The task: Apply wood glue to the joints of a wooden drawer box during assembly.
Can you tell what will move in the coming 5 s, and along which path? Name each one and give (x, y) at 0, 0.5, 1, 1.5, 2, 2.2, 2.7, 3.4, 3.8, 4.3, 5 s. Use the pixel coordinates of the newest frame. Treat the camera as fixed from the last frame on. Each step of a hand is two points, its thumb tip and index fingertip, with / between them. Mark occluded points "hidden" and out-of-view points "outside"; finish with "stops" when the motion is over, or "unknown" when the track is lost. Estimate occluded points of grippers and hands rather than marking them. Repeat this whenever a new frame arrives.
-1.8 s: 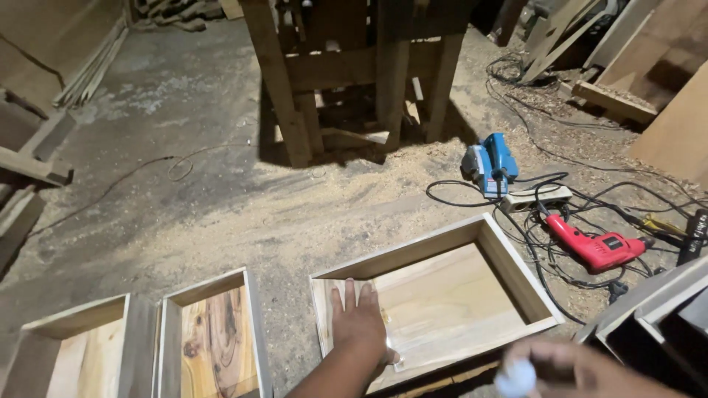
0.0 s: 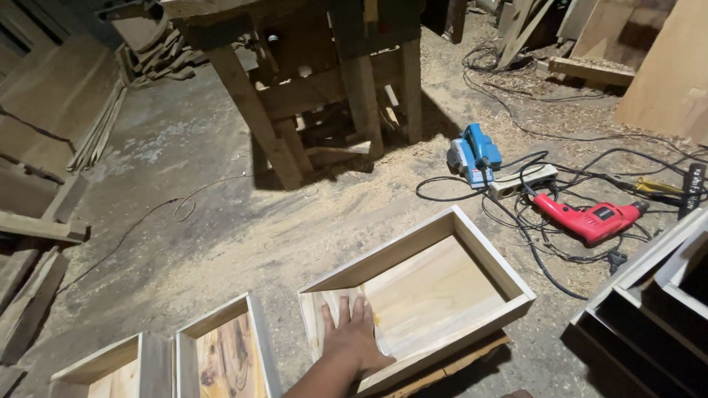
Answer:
left hand: (388, 363)/(363, 308) (363, 362)/(364, 307) (368, 365)/(373, 316) (351, 360)/(372, 315) (358, 352)/(361, 315) (356, 356)/(362, 308) (351, 360)/(368, 313) (337, 396)/(352, 390) (355, 367)/(367, 336) (353, 350)/(363, 303) (360, 375)/(374, 349)

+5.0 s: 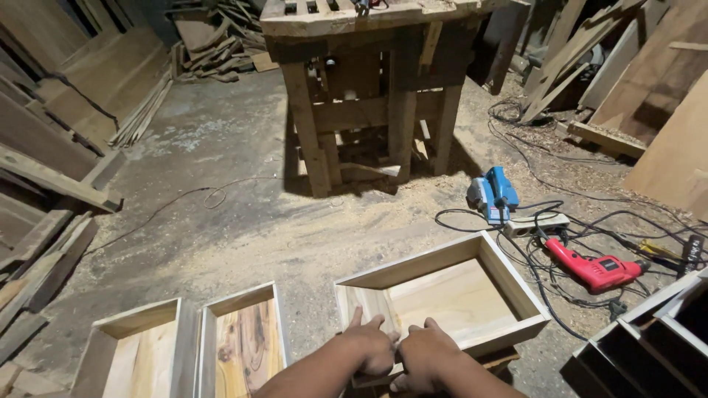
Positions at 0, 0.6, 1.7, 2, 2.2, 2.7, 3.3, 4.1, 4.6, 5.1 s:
left hand: (381, 362)/(392, 345) (386, 371)/(376, 379) (379, 363)/(367, 375) (355, 330)/(353, 313) (356, 333)/(348, 311) (385, 354)/(374, 320) (379, 346)/(370, 344) (361, 313)/(361, 327) (367, 316)/(363, 325) (363, 322)/(362, 326)
right hand: (399, 388)/(416, 368) (399, 388)/(420, 376) (403, 389)/(400, 339) (401, 384)/(402, 335) (403, 386)/(401, 337) (406, 381)/(403, 339) (405, 381)/(406, 345) (413, 358)/(411, 352) (513, 309)/(551, 296) (521, 312)/(552, 328)

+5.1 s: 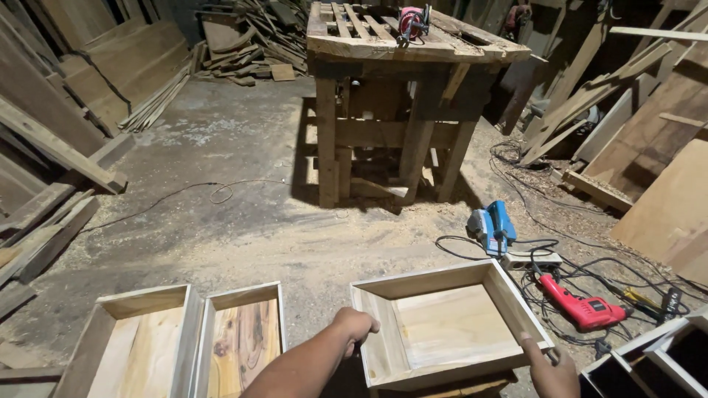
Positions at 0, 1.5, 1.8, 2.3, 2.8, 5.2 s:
large pale wooden drawer box: (445, 323) (467, 292) (459, 298) (448, 313) (449, 331) (438, 265)
left hand: (374, 328)/(371, 332) (372, 305)/(372, 306) (367, 302)/(368, 304) (371, 313)/(356, 312) (374, 341)/(371, 348) (428, 243)/(423, 248)
right hand: (525, 335)/(552, 355) (556, 330)/(592, 312) (542, 339)/(569, 325) (529, 346)/(541, 348) (528, 347)/(538, 352) outside/(546, 388)

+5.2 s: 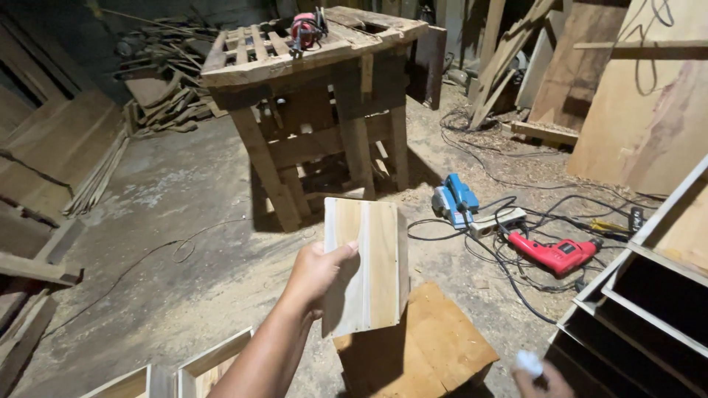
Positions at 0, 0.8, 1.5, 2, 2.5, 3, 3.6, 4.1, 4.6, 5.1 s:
large pale wooden drawer box: (366, 269) (409, 334) (424, 350) stops
small white glue bottle: (530, 364) (445, 311) (467, 346) (457, 341) (457, 338) (455, 335) (453, 333) stops
left hand: (349, 250)/(349, 256) (365, 321)/(378, 325) (379, 332)/(390, 333) stops
right hand: (518, 362)/(528, 347) (458, 326)/(432, 309) (473, 357)/(463, 353) (466, 350)/(454, 347) (463, 348)/(456, 343) (461, 346)/(457, 340) stops

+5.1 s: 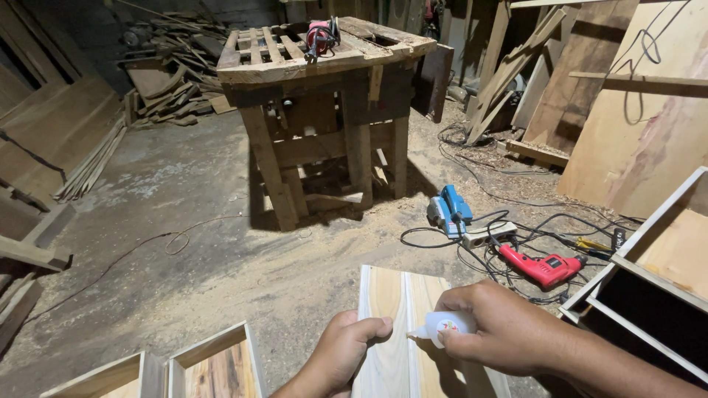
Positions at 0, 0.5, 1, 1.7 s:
right hand: (454, 341)/(448, 333) (455, 341)/(450, 334) (455, 341)/(451, 335) (465, 331)/(447, 332)

